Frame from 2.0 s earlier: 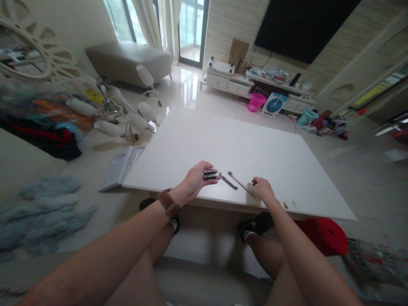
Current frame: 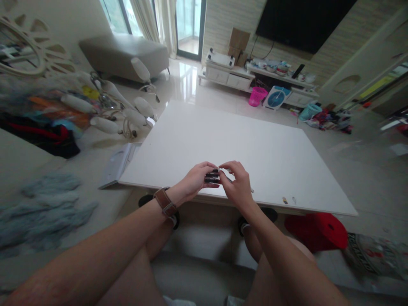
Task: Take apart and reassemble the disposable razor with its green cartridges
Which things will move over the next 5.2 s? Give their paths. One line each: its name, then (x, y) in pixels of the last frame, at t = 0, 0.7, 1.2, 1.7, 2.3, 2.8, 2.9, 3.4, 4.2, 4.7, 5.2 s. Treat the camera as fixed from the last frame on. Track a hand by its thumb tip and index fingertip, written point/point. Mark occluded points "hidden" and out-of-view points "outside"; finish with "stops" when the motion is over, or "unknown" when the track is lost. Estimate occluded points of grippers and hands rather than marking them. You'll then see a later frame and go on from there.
left hand: (216, 170)/(217, 170) (215, 170)/(217, 170) (213, 166)/(216, 168) (210, 164)/(210, 162) (209, 164)/(209, 162) (209, 163)/(210, 162) (209, 163)/(210, 162) (210, 163)/(211, 163) (211, 165)/(213, 164) (213, 168)/(214, 166) (213, 169)/(214, 167)
right hand: (222, 172)/(218, 170) (221, 173)/(217, 173) (220, 173)/(217, 174) (220, 172)/(217, 173) (223, 174)/(219, 175) (222, 176)/(216, 175) (222, 176)/(216, 175) (218, 177)/(213, 175) (214, 180)/(208, 179) (213, 181)/(210, 182) (214, 181)/(211, 183)

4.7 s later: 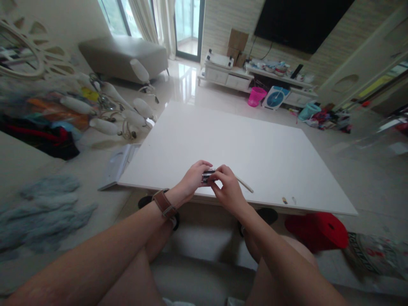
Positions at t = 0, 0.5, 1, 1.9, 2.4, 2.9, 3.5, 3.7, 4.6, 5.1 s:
left hand: (211, 169)/(212, 167) (211, 170)/(213, 167) (211, 170)/(213, 167) (213, 172)/(214, 167) (215, 180)/(214, 167) (215, 180)/(215, 167) (215, 182)/(216, 167) (213, 179)/(215, 167) (211, 172)/(212, 167) (211, 178)/(213, 166)

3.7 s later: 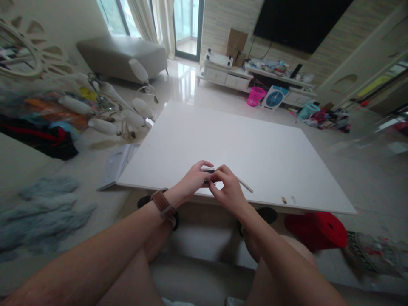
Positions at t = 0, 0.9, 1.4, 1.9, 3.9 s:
green razor cartridges: (208, 173) (207, 175) (208, 175) (208, 174) (168, 162)
left hand: (212, 178)/(214, 167) (211, 172)/(212, 167) (211, 178)/(212, 166) (212, 182)/(214, 167) (175, 172)/(169, 166)
right hand: (212, 183)/(210, 184) (211, 182)/(208, 183) (215, 182)/(212, 182) (216, 182)/(213, 182) (195, 212)/(194, 214)

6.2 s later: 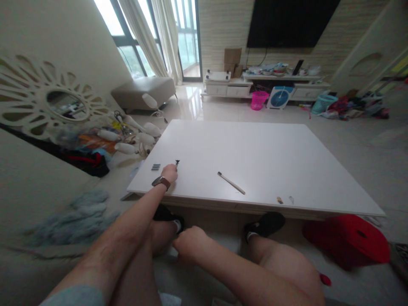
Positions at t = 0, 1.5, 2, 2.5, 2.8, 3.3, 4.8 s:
black razor handle: (176, 168) (163, 172) stops
white toothbrush with dark bristles: (231, 183) (231, 183) (227, 185) (218, 179) (203, 175) (170, 170) (157, 173)
left hand: (180, 173)/(177, 169) (227, 193)/(232, 184) (231, 197)/(233, 194) (218, 190)/(219, 194) (202, 183)/(204, 186) (176, 179)/(175, 178) unknown

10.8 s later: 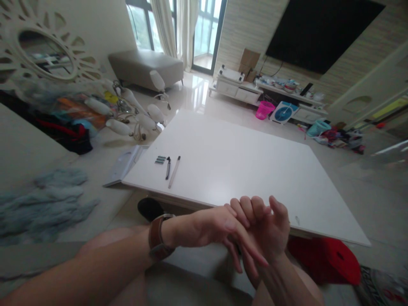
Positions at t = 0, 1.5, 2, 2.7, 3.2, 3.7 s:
right hand: (273, 196)/(266, 225) (289, 231)/(288, 268) (296, 206)/(285, 208) (264, 206)/(273, 248) (259, 186)/(261, 210) (254, 197)/(260, 222)

